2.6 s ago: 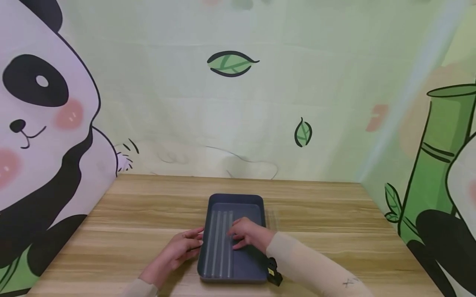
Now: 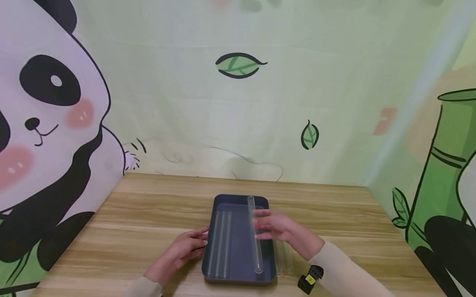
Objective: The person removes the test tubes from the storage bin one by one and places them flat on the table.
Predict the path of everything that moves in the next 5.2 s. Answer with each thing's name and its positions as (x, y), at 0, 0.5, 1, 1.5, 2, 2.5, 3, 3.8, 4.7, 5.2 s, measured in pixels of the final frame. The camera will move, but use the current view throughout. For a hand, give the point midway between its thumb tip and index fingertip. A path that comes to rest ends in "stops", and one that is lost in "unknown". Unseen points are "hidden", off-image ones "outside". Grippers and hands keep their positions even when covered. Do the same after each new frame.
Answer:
clear glass test tube: (254, 234) (269, 235) (283, 237) (294, 236) (296, 235) (295, 238) (294, 238) (292, 239) stops
right hand: (249, 212) (263, 213) (276, 215) (285, 216) (288, 217) (286, 218) (285, 218) (285, 219) (283, 220) (281, 220)

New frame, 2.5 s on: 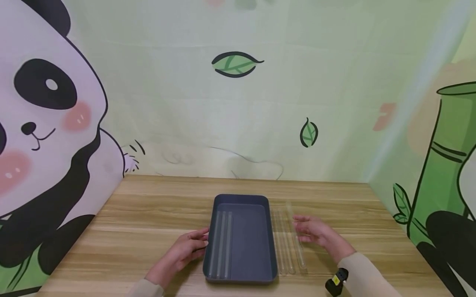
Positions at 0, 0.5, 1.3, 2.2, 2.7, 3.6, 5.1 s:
right hand: (287, 217) (285, 216) (286, 218) (283, 218) (282, 218) (284, 218) (273, 207)

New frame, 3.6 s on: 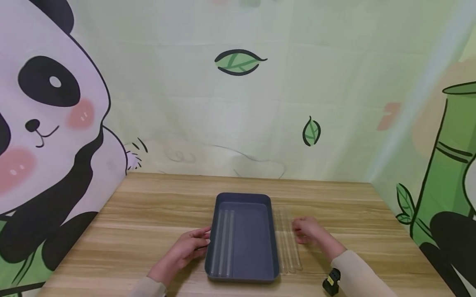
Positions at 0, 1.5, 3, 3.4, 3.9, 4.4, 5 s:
right hand: (286, 217) (276, 206) (237, 216) (232, 218) (229, 221) stops

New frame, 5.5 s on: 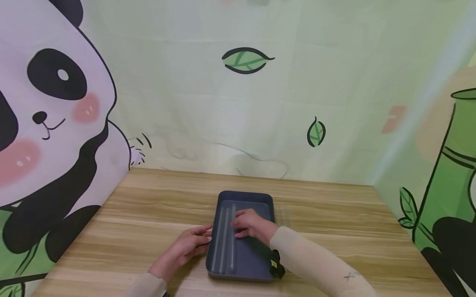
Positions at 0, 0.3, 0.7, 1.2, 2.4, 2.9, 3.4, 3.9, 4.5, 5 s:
clear glass test tube: (233, 237) (235, 228) (240, 225) (255, 226) (297, 231) (303, 230) (304, 232) (302, 232) stops
right hand: (231, 214) (234, 206) (236, 200) (251, 196) (290, 206) (295, 208) (295, 210) (293, 209) (291, 212) (290, 212)

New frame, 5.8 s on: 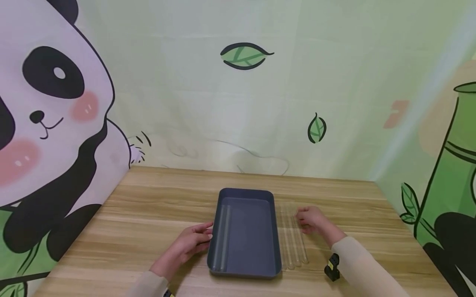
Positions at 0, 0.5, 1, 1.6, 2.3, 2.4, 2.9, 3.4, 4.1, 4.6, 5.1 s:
right hand: (291, 208) (295, 204) (297, 197) (287, 194) (260, 203) (257, 204) (242, 208) (235, 211) (228, 216) (226, 217) (224, 216)

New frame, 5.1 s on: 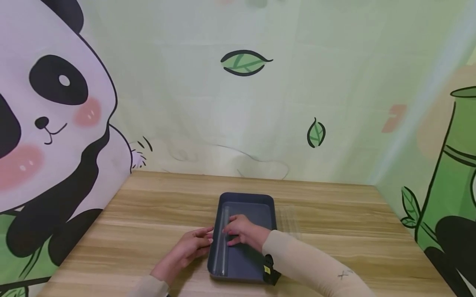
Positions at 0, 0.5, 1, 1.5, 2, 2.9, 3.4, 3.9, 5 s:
clear glass test tube: (225, 241) (225, 240) (227, 237) (234, 231) (249, 230) (290, 227) (307, 227) (312, 230) (309, 235)
right hand: (224, 220) (224, 220) (226, 216) (232, 210) (245, 205) (284, 202) (300, 204) (302, 207) (300, 214)

